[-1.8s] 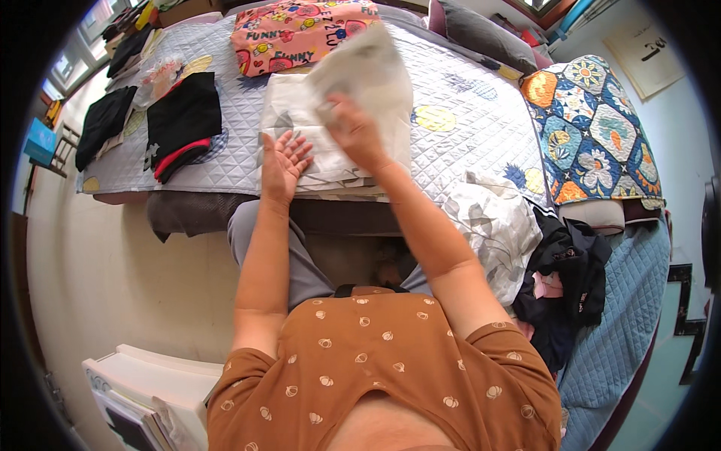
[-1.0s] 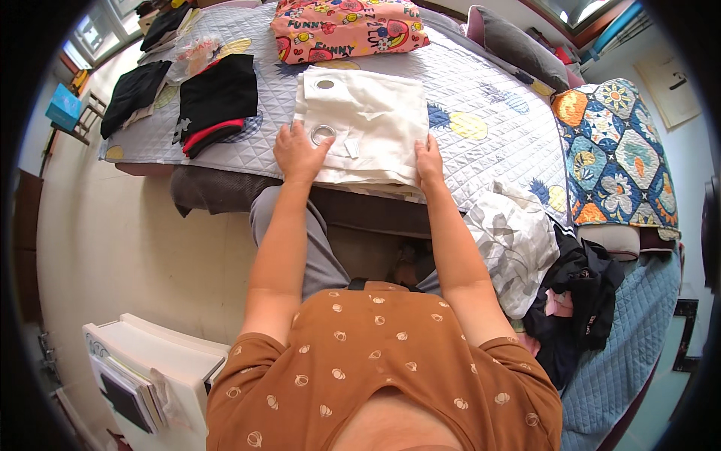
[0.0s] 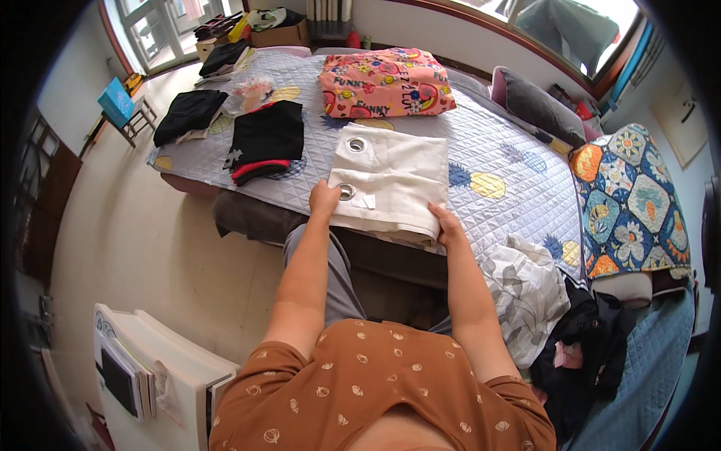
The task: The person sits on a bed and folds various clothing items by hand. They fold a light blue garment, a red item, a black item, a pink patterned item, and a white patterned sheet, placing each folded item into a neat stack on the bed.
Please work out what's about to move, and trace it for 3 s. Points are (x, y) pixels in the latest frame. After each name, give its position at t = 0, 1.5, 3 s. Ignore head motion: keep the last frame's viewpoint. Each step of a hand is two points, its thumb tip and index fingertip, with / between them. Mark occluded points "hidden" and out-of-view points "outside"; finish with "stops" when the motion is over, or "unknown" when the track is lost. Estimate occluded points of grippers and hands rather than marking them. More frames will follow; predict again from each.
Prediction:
white curtain with metal grommets: (390, 180) (353, 224) (248, 144)
left hand: (337, 189)/(329, 187) (340, 222)/(331, 211) (268, 171)/(257, 158)
right hand: (428, 202)/(423, 202) (412, 226)/(409, 219) (412, 188)/(420, 181)

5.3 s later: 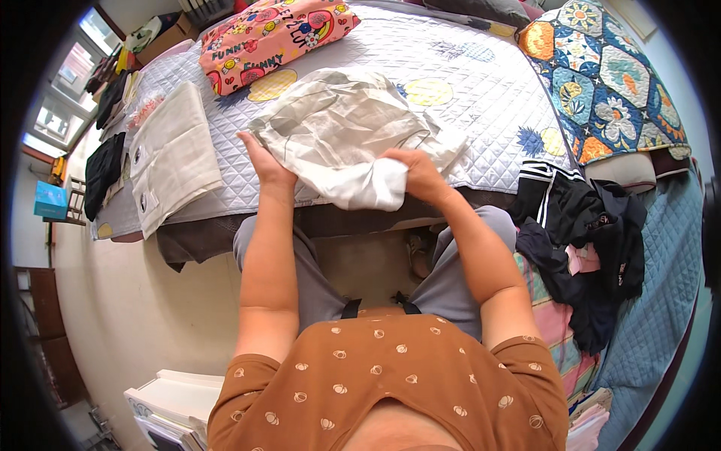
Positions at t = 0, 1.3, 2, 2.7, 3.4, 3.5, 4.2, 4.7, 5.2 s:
white sheet with gray leaf pattern: (347, 133) (353, 146) (378, 159) (365, 172) (366, 183) (369, 185) (363, 182) (355, 181) (354, 180)
left hand: (238, 132)/(278, 107) (181, 151)/(182, 140) (331, 133)/(321, 106) (294, 218)/(296, 209) (296, 200)/(291, 210) (301, 194)/(298, 204) (280, 188)/(286, 188) (279, 184)/(292, 185) (280, 182)/(292, 183)
right hand: (384, 174)/(379, 167) (501, 134)/(501, 124) (489, 106)/(495, 105) (483, 143)/(489, 119) (372, 183)/(376, 193) (379, 180)/(380, 192) (383, 172)/(381, 183) (394, 161)/(386, 167) (391, 165)/(383, 172)

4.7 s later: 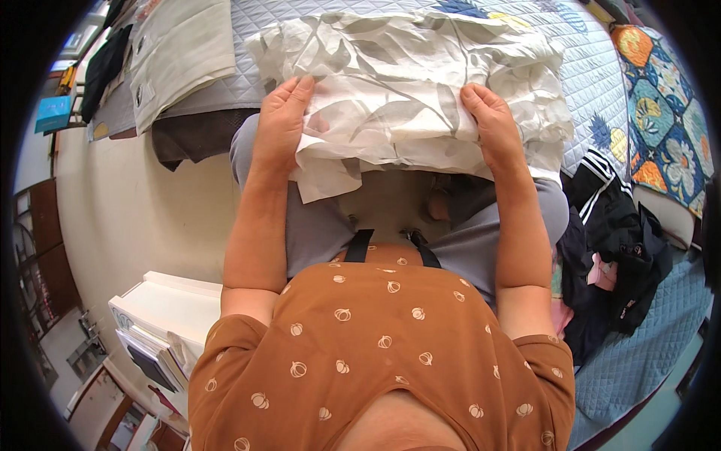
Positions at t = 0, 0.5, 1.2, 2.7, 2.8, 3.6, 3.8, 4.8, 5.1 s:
white sheet with gray leaf pattern: (408, 96) (405, 94) (422, 97) (419, 111) (421, 112) (486, 94) (477, 67) outside outside
left hand: (309, 78)/(326, 82) (311, 75)/(327, 80) (374, 145)/(370, 143) (314, 178)/(329, 160) (314, 177)/(331, 160) (298, 79)/(294, 77) (249, 61)/(247, 58) unknown
right hand: (464, 88)/(451, 91) (458, 91)/(445, 95) (354, 187)/(369, 115) (343, 198)/(324, 188) (341, 205)/(322, 192) unknown

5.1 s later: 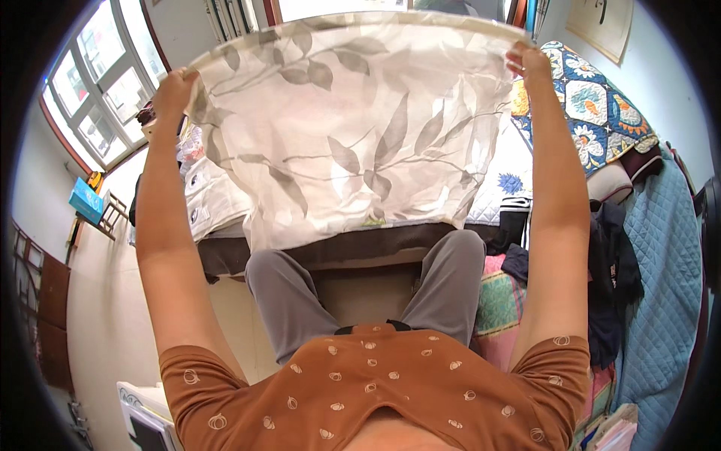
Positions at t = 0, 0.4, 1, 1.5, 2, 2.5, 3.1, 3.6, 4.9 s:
white sheet with gray leaf pattern: (355, 130) (363, 96) (377, 166) (378, 181) (382, 188) (384, 187) (373, 190) (384, 191) (368, 181)
left hand: (197, 71)/(188, 73) (196, 25)/(190, 25) (253, 228)/(258, 217) (301, 225)/(300, 206) (329, 196)/(319, 181) (314, 192)/(301, 178) (312, 200)/(300, 185) (312, 195)/(300, 181) (276, 238)/(278, 238)
right hand: (514, 43)/(513, 41) (552, 31)/(550, 28) (520, 208)/(515, 202) (503, 196)/(504, 187) (375, 199)/(379, 180) (373, 173)/(383, 152) (425, 141)/(438, 131) (352, 202)/(360, 179) (461, 221)/(455, 220)

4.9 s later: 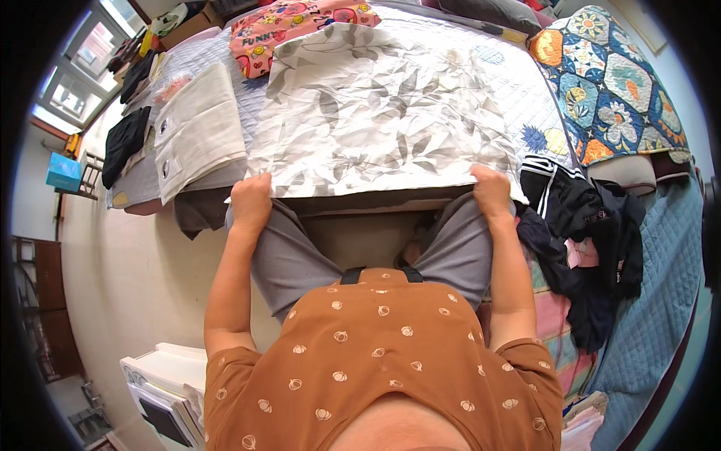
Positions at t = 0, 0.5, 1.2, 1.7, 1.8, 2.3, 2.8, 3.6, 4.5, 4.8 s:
white sheet with gray leaf pattern: (377, 118) (391, 138) (391, 149) (402, 147) (403, 145) (402, 146) (397, 142) (397, 141) (399, 151) (402, 140)
left hand: (263, 187)/(266, 186) (295, 233)/(296, 235) (331, 270)/(334, 265) (334, 107)/(329, 94) (317, 101)/(304, 87) (301, 98)/(286, 84) stops
right hand: (482, 176)/(475, 173) (539, 192)/(538, 190) (381, 137)/(387, 112) (377, 146)/(382, 123) (377, 148)/(382, 124) (455, 78)/(470, 71) (459, 50)/(464, 68) (459, 55)/(460, 47) (448, 62)/(461, 55) (446, 60)/(457, 52)

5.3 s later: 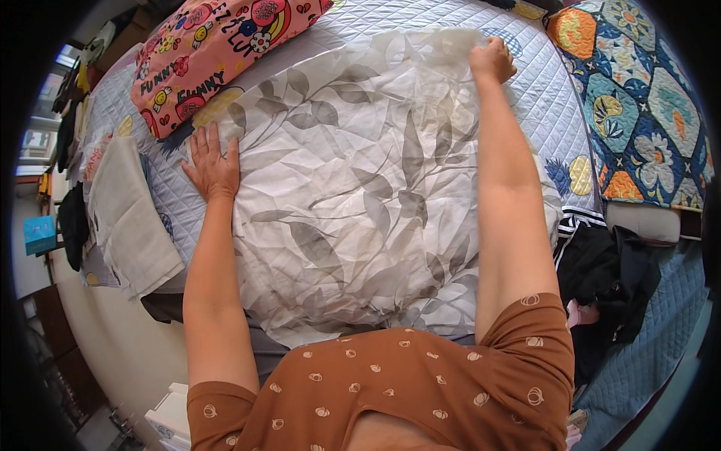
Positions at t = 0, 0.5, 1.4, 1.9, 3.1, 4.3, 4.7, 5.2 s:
white sheet with gray leaf pattern: (374, 189) (376, 199) (393, 216) (388, 226) (381, 249) (371, 267) (373, 271) (361, 290)
left hand: (234, 141)/(212, 124) (238, 137)/(215, 120) (293, 289)/(249, 282) (303, 319)/(300, 301) (290, 361)/(291, 346) (327, 365)/(317, 344) (323, 364)/(322, 355) (308, 369)/(309, 364)
right hand: (473, 43)/(483, 37) (456, 112)/(471, 88) (524, 278)/(517, 269) (540, 246)/(534, 235) (560, 254)/(555, 244) (342, 299)/(338, 304) (338, 309)/(334, 312) (308, 375)/(299, 365)

